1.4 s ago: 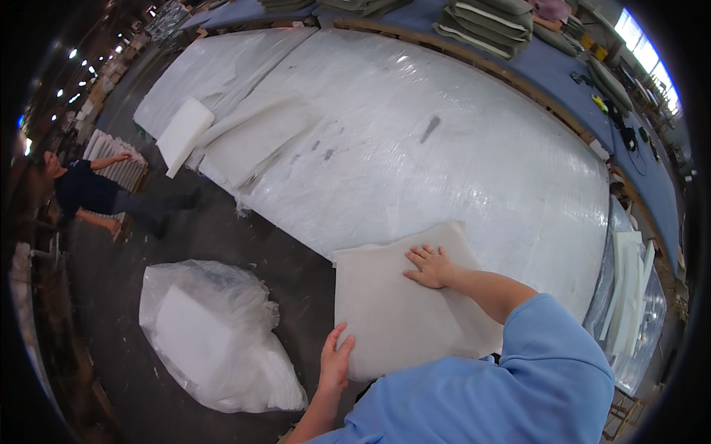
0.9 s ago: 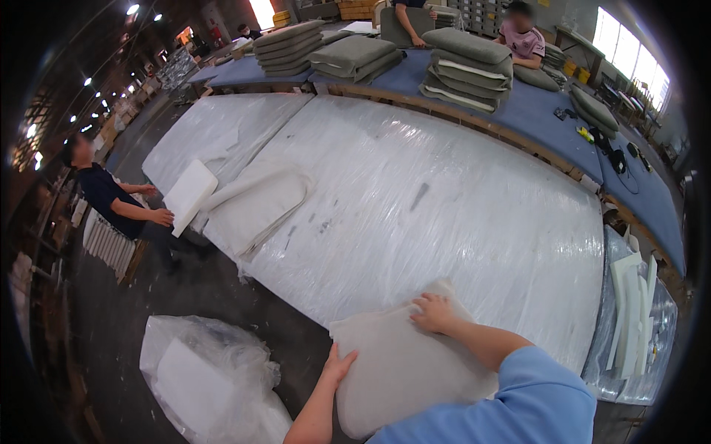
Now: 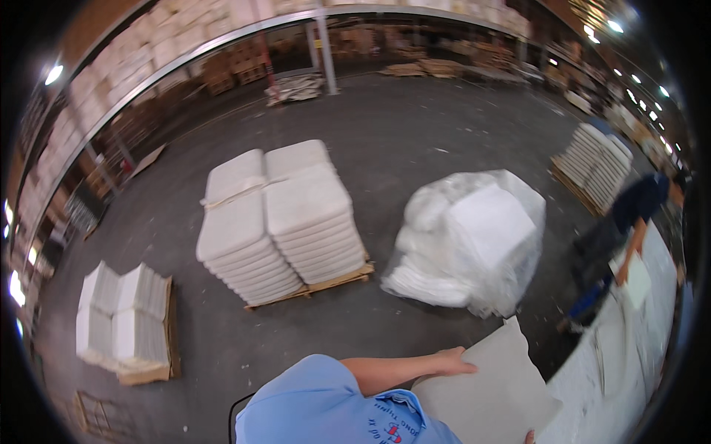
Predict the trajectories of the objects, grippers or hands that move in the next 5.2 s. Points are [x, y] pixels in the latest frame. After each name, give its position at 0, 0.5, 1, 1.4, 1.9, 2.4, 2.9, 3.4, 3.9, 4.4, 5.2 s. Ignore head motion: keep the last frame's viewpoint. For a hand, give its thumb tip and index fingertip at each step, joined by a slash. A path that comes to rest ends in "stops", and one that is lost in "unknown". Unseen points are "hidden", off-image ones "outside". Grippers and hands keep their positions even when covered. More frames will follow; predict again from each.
fabric-covered off-white cushion: [489, 394] [375, 315] [293, 183] [238, 181] [213, 182] [271, 148] [292, 123] [293, 159] [281, 156] stops
left hand: [476, 369]/[463, 356] [329, 321]/[326, 324] [246, 214]/[240, 209] [208, 182]/[204, 175] [217, 189]/[223, 173] [259, 123]/[261, 112] [223, 250]/[224, 251] [256, 304]/[261, 313] [254, 304]/[259, 309] [252, 368]/[259, 371] [182, 377]/[188, 379]
right hand: [527, 426]/[525, 427] [460, 317]/[466, 313] [369, 199]/[384, 188] [295, 213]/[309, 202] [253, 217]/[262, 203] [299, 161]/[308, 157] [316, 126]/[316, 128] [310, 161]/[314, 172] [282, 180]/[287, 177] [222, 226]/[223, 221] [163, 296]/[168, 301]

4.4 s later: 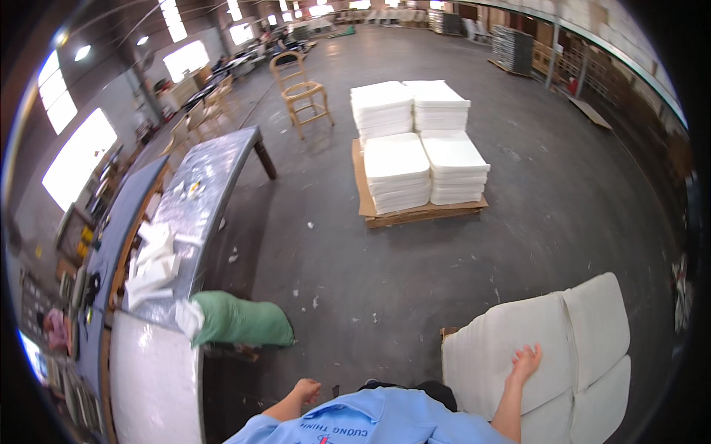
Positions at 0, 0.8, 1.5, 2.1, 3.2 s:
left hand: [325, 381]/[325, 383] [330, 274]/[330, 279] [325, 182]/[324, 188] [350, 185]/[344, 189] [335, 194]/[332, 193]
right hand: [526, 348]/[535, 342] [439, 234]/[436, 241] [423, 230]/[417, 238] [426, 204]/[421, 208] [420, 215]/[417, 215]

